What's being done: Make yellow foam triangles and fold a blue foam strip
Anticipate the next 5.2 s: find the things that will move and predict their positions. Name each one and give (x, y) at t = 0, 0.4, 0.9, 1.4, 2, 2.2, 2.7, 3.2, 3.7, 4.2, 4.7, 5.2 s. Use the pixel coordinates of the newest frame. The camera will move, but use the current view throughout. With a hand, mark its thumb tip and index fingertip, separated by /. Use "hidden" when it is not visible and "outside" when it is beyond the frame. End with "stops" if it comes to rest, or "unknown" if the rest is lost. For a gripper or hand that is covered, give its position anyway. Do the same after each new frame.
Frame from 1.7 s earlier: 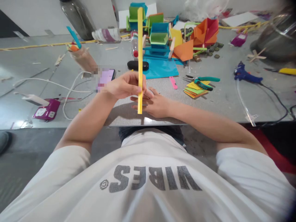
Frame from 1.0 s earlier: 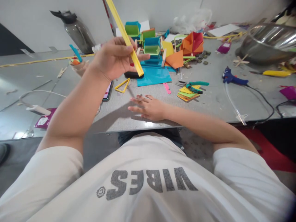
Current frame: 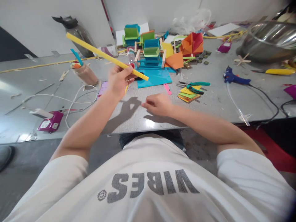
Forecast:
yellow foam strip: (109, 58) (117, 80) (115, 73) (115, 75) (116, 74) (115, 73) (117, 71) (120, 71) (122, 65) (124, 67) (125, 74) (133, 78)
left hand: (136, 66)/(131, 69) (146, 86)/(141, 87) (144, 85)/(140, 85) (142, 83)/(137, 84) (143, 84)/(138, 84) (146, 86)/(141, 86) (146, 88)/(142, 89) (147, 89)/(144, 90) (150, 93)/(146, 96) (147, 91)/(144, 98) (138, 80)/(139, 88) (138, 79)/(139, 85)
right hand: (140, 105)/(147, 107) (142, 93)/(149, 98) (146, 91)/(147, 97) (145, 94)/(150, 98) (146, 93)/(151, 94) (145, 93)/(151, 98) (148, 89)/(153, 94) (149, 86)/(155, 97) (143, 93)/(148, 99) (143, 94)/(148, 100) (145, 98)/(149, 101) (141, 99)/(148, 102)

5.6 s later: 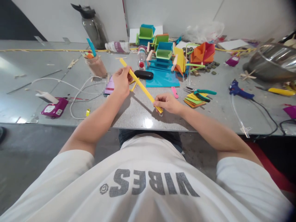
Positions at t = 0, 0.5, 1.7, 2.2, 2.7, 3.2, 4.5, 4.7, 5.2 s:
yellow foam strip: (141, 86) (148, 96) (159, 84) (162, 83) (162, 84) (150, 107) (152, 102) (152, 103) (150, 98)
left hand: (127, 59)/(130, 72) (148, 79)/(143, 82) (144, 78)/(144, 76) (144, 74)/(146, 81) (133, 65)/(138, 69) (155, 84)/(152, 88) (158, 88)/(153, 89) (159, 92)/(154, 91) (153, 84)/(149, 85)
right hand: (151, 103)/(155, 105) (152, 105)/(147, 103) (164, 87)/(160, 83) (175, 77)/(165, 81) (185, 71)/(166, 82) (161, 97)/(158, 105) (154, 100)/(155, 102) (153, 102)/(155, 103) (152, 104)/(151, 105)

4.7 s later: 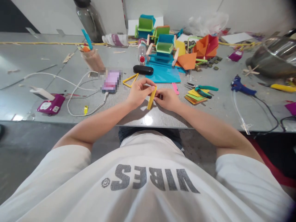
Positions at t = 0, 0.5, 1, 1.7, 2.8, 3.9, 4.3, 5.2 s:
yellow foam strip: (152, 99) (150, 94) (152, 95) (152, 98) (156, 101) (156, 104) (156, 104) (155, 99)
left hand: (159, 87)/(154, 87) (153, 79)/(149, 81) (152, 85)/(152, 85) (157, 86)/(154, 86) (156, 94)/(158, 92) (159, 97)/(159, 96) (158, 97)/(159, 95) (157, 91)/(160, 92)
right hand: (154, 98)/(155, 99) (152, 101)/(150, 102) (151, 100)/(151, 104) (152, 100)/(151, 101) (160, 103)/(151, 104) (157, 101)/(156, 101) (156, 102)/(154, 101) (154, 97)/(158, 98)

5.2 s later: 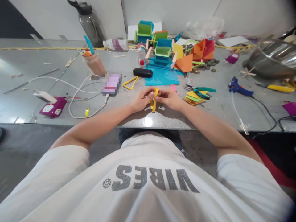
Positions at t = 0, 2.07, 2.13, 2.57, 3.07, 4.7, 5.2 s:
yellow foam strip: (154, 101) (150, 94) (150, 94) (152, 97) (153, 98) (152, 96) (150, 96)
blue hot glue gun: (239, 89) hidden hidden (177, 90) (176, 91) (188, 84) (233, 80)

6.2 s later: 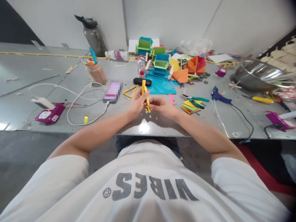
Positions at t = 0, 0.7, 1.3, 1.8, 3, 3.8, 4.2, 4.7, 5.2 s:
yellow foam strip: (146, 97) (150, 101) (150, 102) (153, 107) (154, 110) (153, 108) (153, 104) (151, 109) (153, 102)
left hand: (150, 91)/(148, 93) (156, 99)/(148, 100) (156, 101)/(148, 102) (160, 109)/(150, 108) (162, 110)/(153, 110) (162, 110)/(152, 108) (158, 108)/(150, 105) (156, 111)/(147, 105) (161, 108)/(151, 103)
right hand: (148, 107)/(148, 106) (152, 107)/(153, 108) (152, 107)/(152, 108) (160, 104)/(158, 99) (159, 103)/(160, 104) (162, 98)/(161, 95) (167, 93)/(167, 96) (171, 103)/(169, 107) (158, 103)/(161, 101)

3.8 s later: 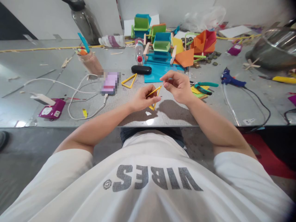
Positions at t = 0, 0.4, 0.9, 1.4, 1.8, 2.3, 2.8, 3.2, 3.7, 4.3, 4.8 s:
yellow foam strip: (153, 97) (153, 93) (151, 99) (152, 91) (153, 89) (155, 90) (155, 90) (157, 93) (158, 93) (156, 82) (157, 81)
left hand: (163, 99)/(152, 98) (158, 97)/(150, 94) (156, 100)/(147, 94) (161, 96)/(150, 92) (157, 97)/(154, 79) (117, 70)/(111, 73) (117, 62)/(109, 67) (154, 86)/(151, 85) (153, 90)/(151, 87) (144, 78)/(142, 79) (145, 77)/(142, 86)
right hand: (161, 85)/(161, 82) (168, 78)/(168, 82) (172, 90)/(171, 95) (158, 91)/(161, 88) (155, 91)/(156, 92) (155, 88)/(158, 90) (157, 88)/(159, 89) (157, 89)/(159, 93) (156, 86)/(158, 94) (158, 89)/(159, 91) (158, 85)/(160, 90)

